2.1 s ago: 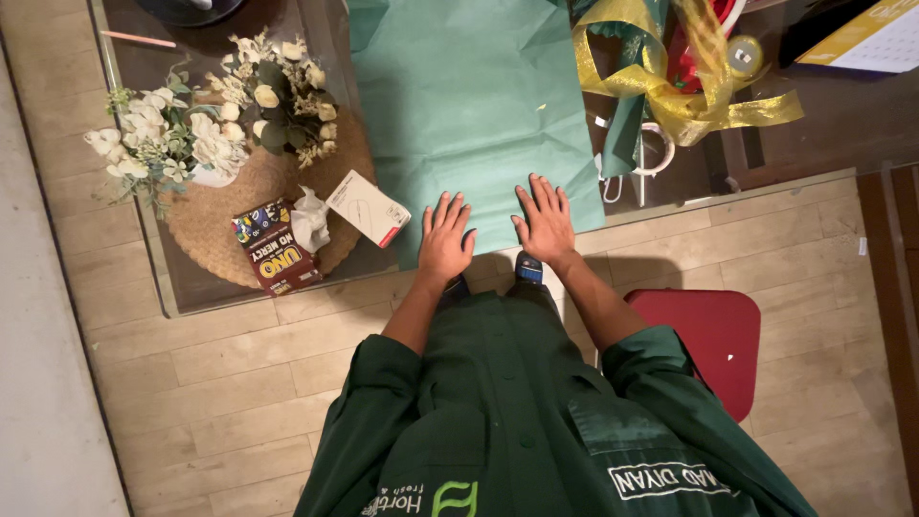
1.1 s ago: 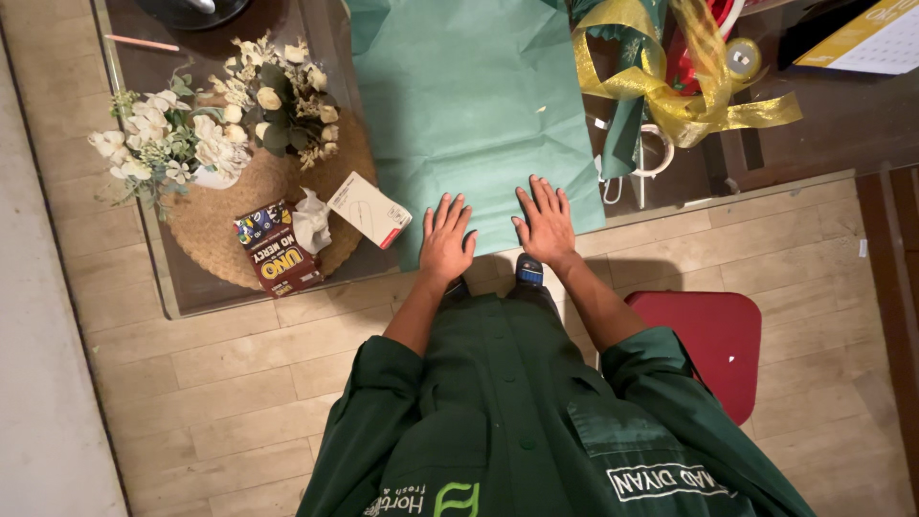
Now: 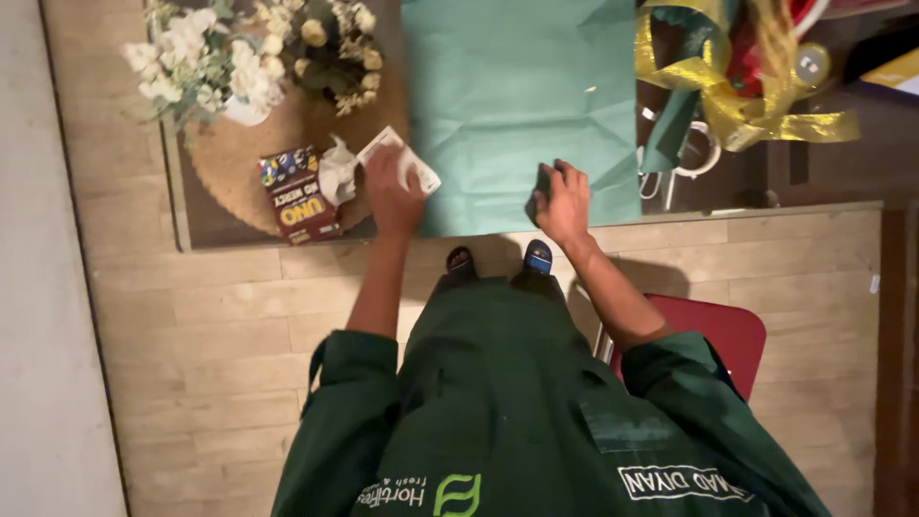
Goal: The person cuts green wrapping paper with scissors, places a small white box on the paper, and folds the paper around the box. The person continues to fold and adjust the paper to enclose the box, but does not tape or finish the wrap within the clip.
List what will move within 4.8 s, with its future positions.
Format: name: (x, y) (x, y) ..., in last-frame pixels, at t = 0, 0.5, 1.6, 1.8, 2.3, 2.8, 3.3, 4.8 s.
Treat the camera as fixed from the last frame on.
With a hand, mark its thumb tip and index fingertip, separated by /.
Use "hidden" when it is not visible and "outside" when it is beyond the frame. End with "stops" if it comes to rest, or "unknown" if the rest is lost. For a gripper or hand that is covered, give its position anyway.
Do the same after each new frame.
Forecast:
small white box: (401, 162) (419, 172) (516, 210) (515, 212) (514, 218) (515, 220) (516, 220) (504, 194)
left hand: (412, 171)/(402, 149) (405, 162)/(384, 145) (481, 224)/(480, 195) (485, 237)/(479, 190) (480, 235)/(480, 200) (481, 238)/(480, 204) (483, 239)/(480, 205) (483, 197)/(464, 169)
right hand: (540, 196)/(545, 167) (439, 200)/(447, 184) (537, 225)/(543, 192) (537, 227)/(542, 197) (533, 234)/(541, 208) (535, 235)/(541, 208) (534, 235)/(541, 209) (530, 210)/(538, 177)

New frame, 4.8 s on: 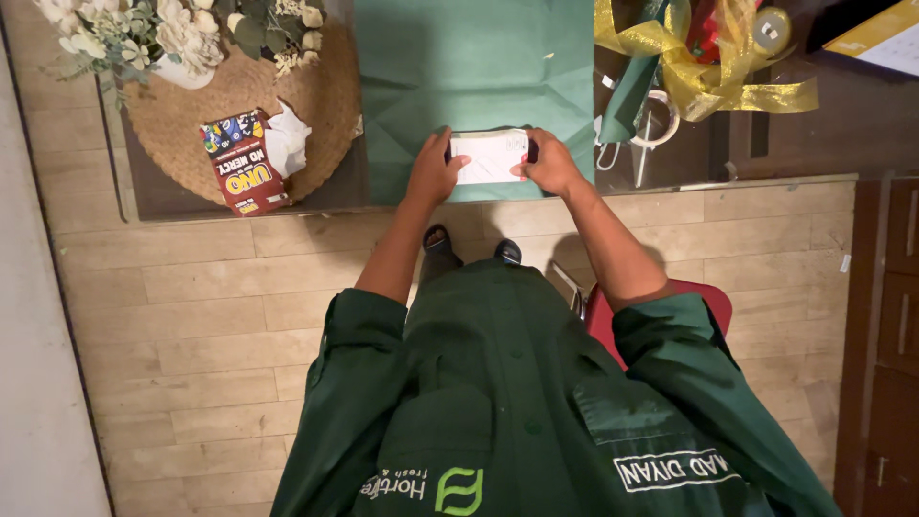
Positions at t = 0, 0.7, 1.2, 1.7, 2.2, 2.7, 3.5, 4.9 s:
small white box: (488, 157) (484, 157) (484, 155) (487, 146) (479, 125) (477, 114) (484, 105) (496, 92)
green wrapping paper sheet: (475, 76) (475, 76) (475, 76) (475, 76) (475, 76) (475, 76) (475, 76) (506, 57)
left hand: (467, 158)/(446, 129) (464, 155)/(440, 130) (466, 154)/(457, 142) (460, 180)/(455, 131) (452, 130)/(441, 113) (452, 113)/(437, 87) (465, 117)/(453, 86) (493, 118)/(486, 76)
right hand: (515, 171)/(523, 138) (513, 167)/(515, 132) (507, 189)/(513, 135) (508, 173)/(515, 124) (502, 119)/(508, 108) (504, 103)/(514, 92) (514, 89)/(525, 86) (517, 107)/(530, 77)

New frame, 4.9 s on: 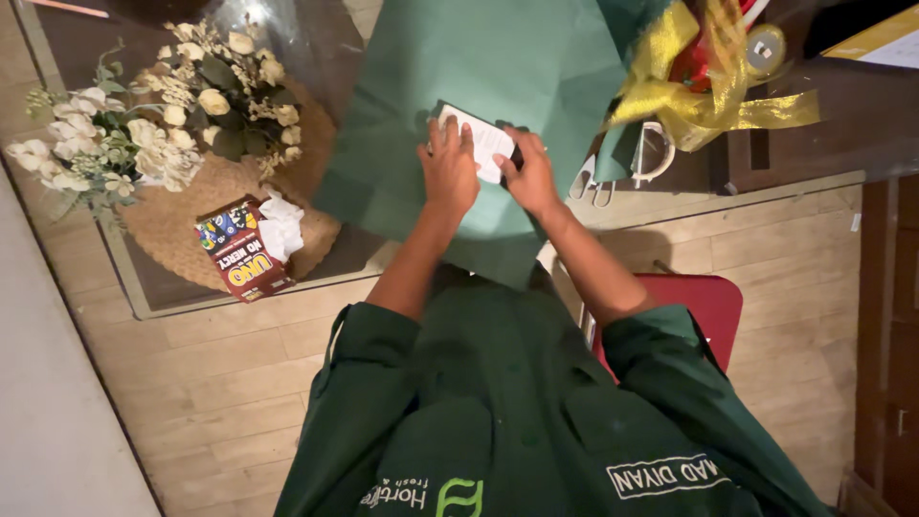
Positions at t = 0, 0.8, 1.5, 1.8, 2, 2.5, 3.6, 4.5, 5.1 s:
small white box: (475, 142) (512, 151) (489, 154) (454, 139) (443, 139) (443, 132) (446, 129) (441, 127) (438, 128)
green wrapping paper sheet: (481, 108) (502, 103) (482, 108) (476, 97) (475, 97) (472, 93) (478, 88) (474, 81) (473, 80)
gray-handled scissors: (592, 167) (599, 204) (580, 241) (573, 262) (548, 246) (541, 222) (539, 217) (536, 211) (533, 207)
left hand: (474, 166)/(463, 127) (484, 180)/(476, 126) (464, 170)/(470, 131) (446, 160)/(458, 129) (444, 156)/(455, 128) (447, 163)/(454, 130) (449, 155)/(455, 129) (450, 158)/(455, 130) (457, 154)/(455, 129)
right hand: (497, 156)/(507, 126) (605, 214)/(627, 205) (599, 280)/(589, 247) (583, 289)/(571, 291) (546, 266)/(548, 266) (542, 240)/(544, 241) (543, 240)/(544, 235) (538, 237)/(540, 225) (530, 232)/(538, 222)

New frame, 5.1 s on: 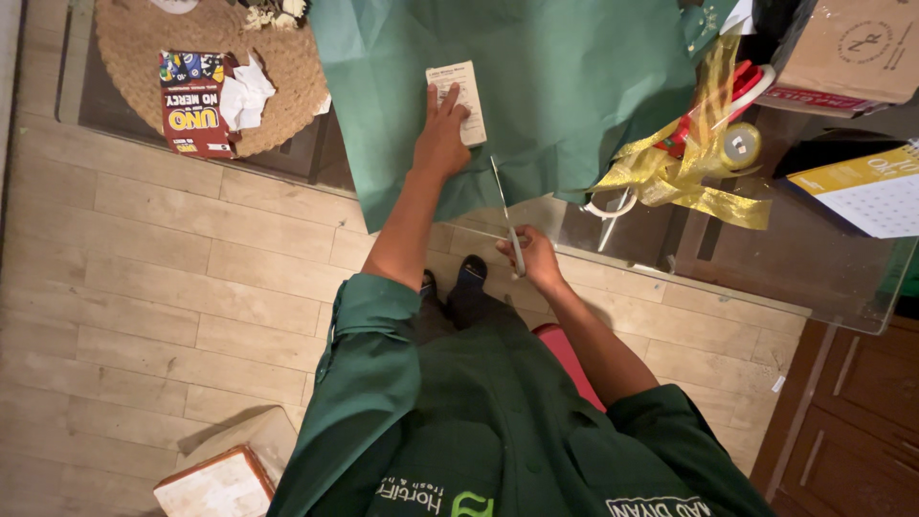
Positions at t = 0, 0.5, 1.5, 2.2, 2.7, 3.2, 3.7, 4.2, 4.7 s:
small white box: (457, 105) (456, 103) (636, 180) (659, 252) stops
green wrapping paper sheet: (503, 79) (500, 79) (428, 91) (459, 94) (490, 100) (509, 103) (505, 102) (482, 102) (497, 98)
gray-handled scissors: (508, 223) (509, 221) (520, 287) (527, 259) (515, 226) (517, 207) (514, 205) (519, 216) (539, 216)
left hand: (459, 142)/(468, 117) (486, 143)/(468, 112) (593, 229)/(617, 194) (458, 204)/(478, 224) (463, 199)/(469, 202) (479, 206)/(489, 215) (483, 218)/(493, 237) (471, 200)/(474, 158) (475, 201)/(475, 163)
right hand: (498, 244)/(508, 238) (496, 244)/(506, 239) (508, 278)/(510, 263) (529, 285)/(525, 278) (508, 249)/(510, 252) (510, 230)/(510, 229) (512, 231)/(508, 220) (516, 235)/(515, 237) (536, 234)/(545, 242)

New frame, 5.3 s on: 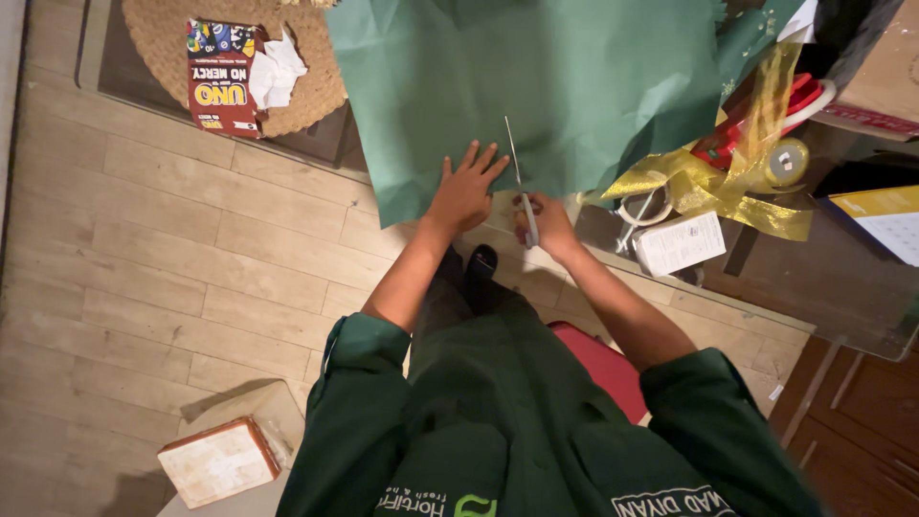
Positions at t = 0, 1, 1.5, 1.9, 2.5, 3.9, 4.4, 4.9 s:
green wrapping paper sheet: (524, 83) (519, 80) (497, 77) (504, 77) stops
gray-handled scissors: (521, 187) (516, 189) (514, 204) (513, 185) (508, 187) (506, 173) (504, 169) (504, 160)
left hand: (487, 196)/(505, 158) (496, 188)/(497, 152) (476, 137)/(455, 94) stops
right hand: (518, 216)/(514, 203) (512, 217)/(510, 208) (508, 225)/(515, 208) (512, 210)/(514, 199) (501, 216)/(511, 206) (506, 203)/(509, 188) (505, 195)/(507, 182) (503, 186)/(507, 174)

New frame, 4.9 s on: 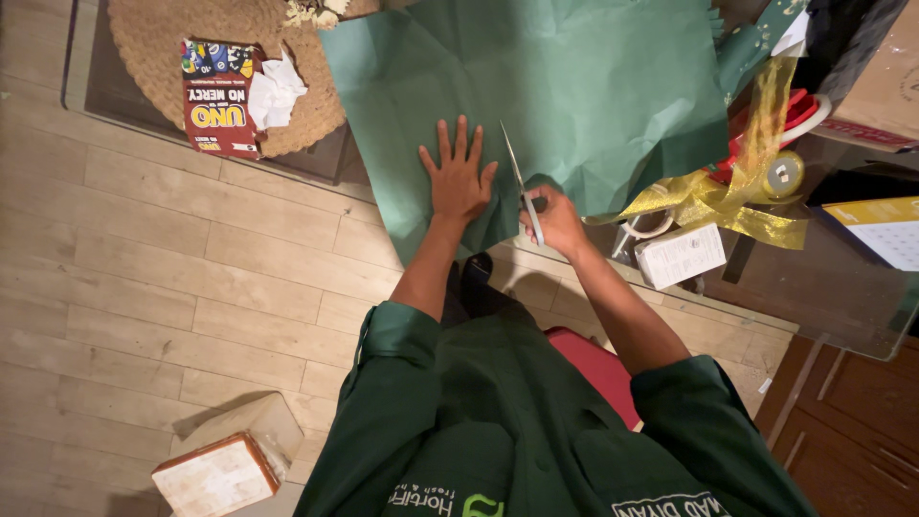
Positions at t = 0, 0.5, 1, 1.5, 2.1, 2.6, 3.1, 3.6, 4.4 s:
green wrapping paper sheet: (527, 109) (528, 109) (528, 107) (531, 104) (531, 96) (533, 94) (534, 88) stops
gray-handled scissors: (523, 188) (522, 182) (519, 171) (517, 163) (515, 153) (513, 141) (511, 132) (509, 123) (505, 113)
right hand: (522, 215)/(525, 201) (521, 208)/(525, 195) (518, 198)/(523, 186) (518, 188)/(522, 176) (516, 178)/(519, 167) (514, 166)/(518, 156) (511, 157)/(515, 146) (508, 148)/(512, 137) (505, 137)/(509, 128)

